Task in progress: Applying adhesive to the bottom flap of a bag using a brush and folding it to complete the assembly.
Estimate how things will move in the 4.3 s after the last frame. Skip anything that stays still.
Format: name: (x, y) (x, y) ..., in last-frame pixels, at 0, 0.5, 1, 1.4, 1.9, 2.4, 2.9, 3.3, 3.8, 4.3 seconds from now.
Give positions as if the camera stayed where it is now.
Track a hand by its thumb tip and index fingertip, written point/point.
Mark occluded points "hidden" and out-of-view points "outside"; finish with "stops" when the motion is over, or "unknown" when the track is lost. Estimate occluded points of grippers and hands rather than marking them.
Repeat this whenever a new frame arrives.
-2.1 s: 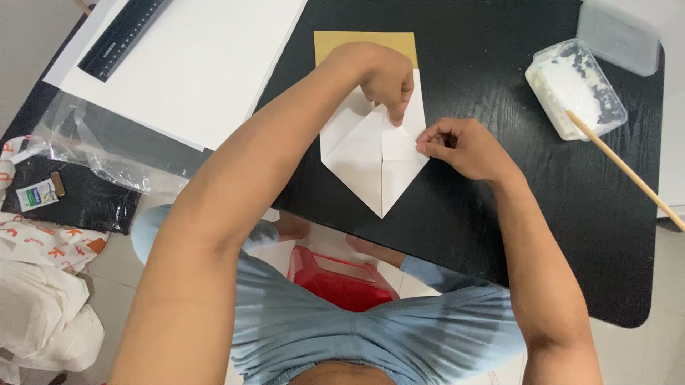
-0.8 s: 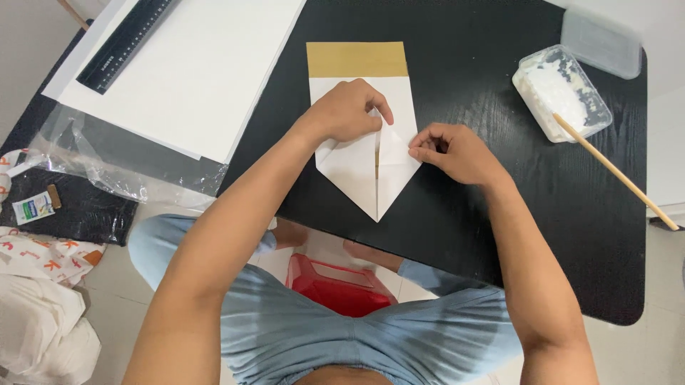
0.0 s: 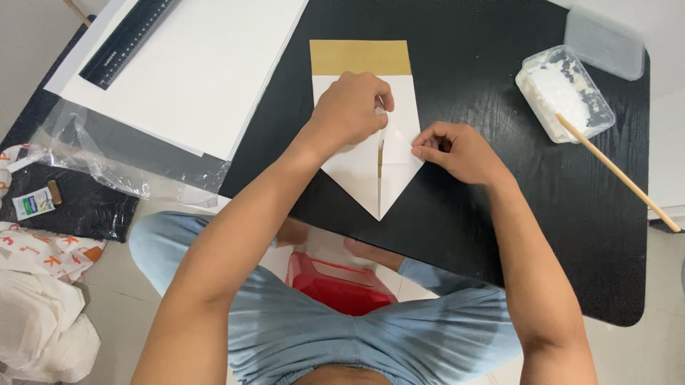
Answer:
left hand: (376, 118)/(389, 111) (363, 106)/(383, 108) (370, 100)/(381, 108) (370, 98)/(382, 105) (417, 130)/(411, 130) (399, 140)/(403, 135) (383, 119)/(384, 116) (386, 116)/(383, 108) (388, 92)/(374, 92) (331, 142)/(335, 135)

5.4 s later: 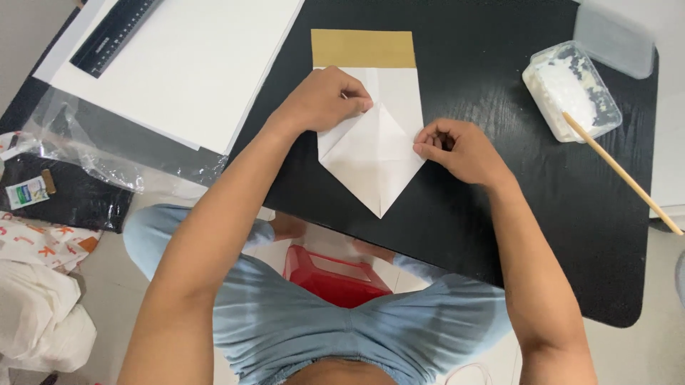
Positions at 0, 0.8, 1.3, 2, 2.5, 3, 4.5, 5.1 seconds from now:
left hand: (369, 101)/(370, 109) (375, 102)/(374, 109) (374, 101)/(372, 110) (338, 140)/(345, 122) (355, 144)/(361, 133) (360, 148)/(371, 135) (371, 234)/(380, 220) (374, 243)/(379, 214)

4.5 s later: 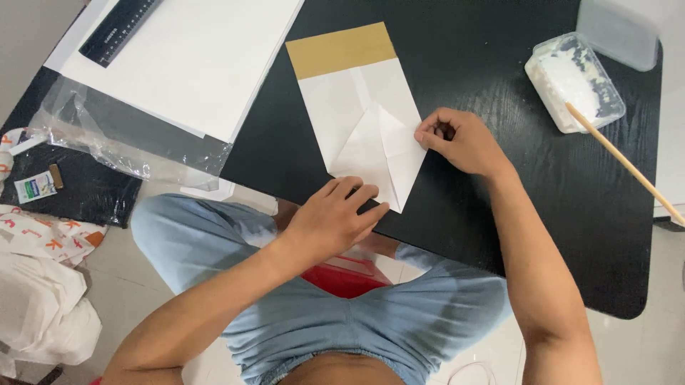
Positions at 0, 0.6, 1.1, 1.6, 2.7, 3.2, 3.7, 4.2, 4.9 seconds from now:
white paper bag with tan top band: (362, 110) (373, 105) stops
left hand: (375, 221)/(383, 208) (377, 230)/(382, 202) (338, 142)/(346, 133) (349, 134)/(348, 126) (346, 132)/(349, 129) (346, 132)/(348, 128) (348, 138)/(350, 128) (347, 137)/(349, 129) (346, 129)/(341, 127)
right hand: (418, 137)/(420, 133) (419, 136)/(423, 133) (419, 135)/(422, 131) (428, 137)/(423, 130) (415, 207)/(393, 201) (414, 208)/(389, 204) (414, 188)/(383, 181) (403, 180)/(391, 183) (413, 128)/(410, 121)

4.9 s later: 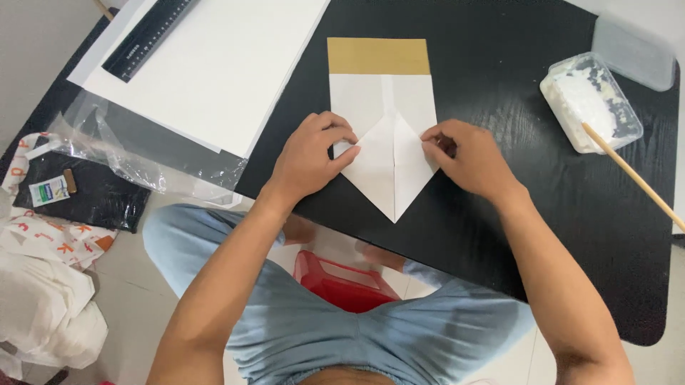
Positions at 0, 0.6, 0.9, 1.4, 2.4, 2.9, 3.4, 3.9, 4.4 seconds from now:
left hand: (360, 147)/(354, 144) (356, 147)/(355, 144) (356, 147)/(355, 143) (357, 147)/(355, 143) (356, 146)/(355, 144) (357, 144)/(359, 138) (388, 113)/(390, 110) (388, 108)/(390, 107) (379, 120)/(377, 115)
right hand: (426, 146)/(423, 139) (387, 99)/(387, 101) (384, 106)/(390, 115) (385, 110)/(390, 109) (400, 103)/(398, 108) (402, 112)/(398, 111) (400, 115)/(396, 111) (396, 107)/(394, 104) (395, 105)/(395, 103)

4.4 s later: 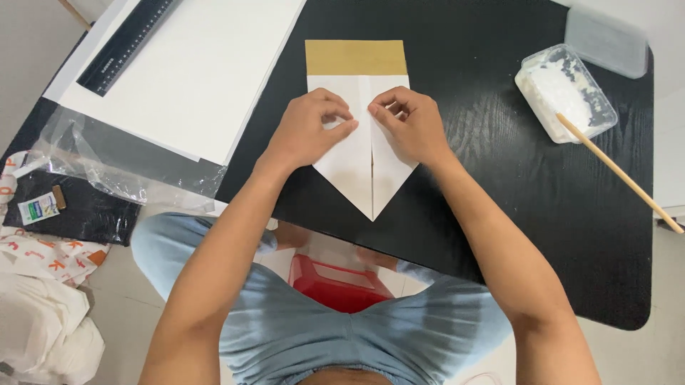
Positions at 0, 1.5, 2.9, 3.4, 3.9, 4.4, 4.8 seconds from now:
left hand: (354, 121)/(353, 117) (335, 139)/(336, 141) (339, 136)/(341, 135) (341, 135)/(344, 133) (342, 139)/(341, 139) stops
right hand: (371, 106)/(371, 104) (396, 140)/(393, 136) (395, 141)/(392, 138) (394, 141)/(393, 136) (395, 141)/(392, 135) (396, 143)/(393, 137) (472, 124)/(472, 112)

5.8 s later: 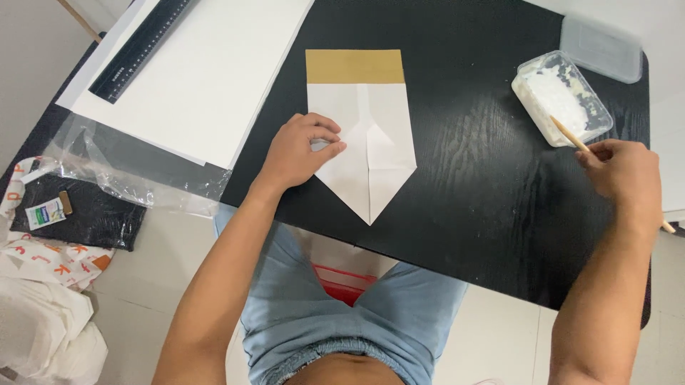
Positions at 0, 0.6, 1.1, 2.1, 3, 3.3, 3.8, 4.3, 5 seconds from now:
left hand: (344, 144)/(340, 149) (343, 144)/(339, 148) (339, 145)/(339, 146) (342, 144)/(341, 143) (354, 140)/(350, 129) (385, 147)/(386, 130) (387, 144)/(392, 132) (389, 144)/(394, 132) (386, 132)/(391, 125)
right hand: (582, 156)/(585, 156) (576, 155)/(597, 144) (406, 150)/(402, 134) (387, 144)/(385, 139) (395, 149)/(393, 146) stops

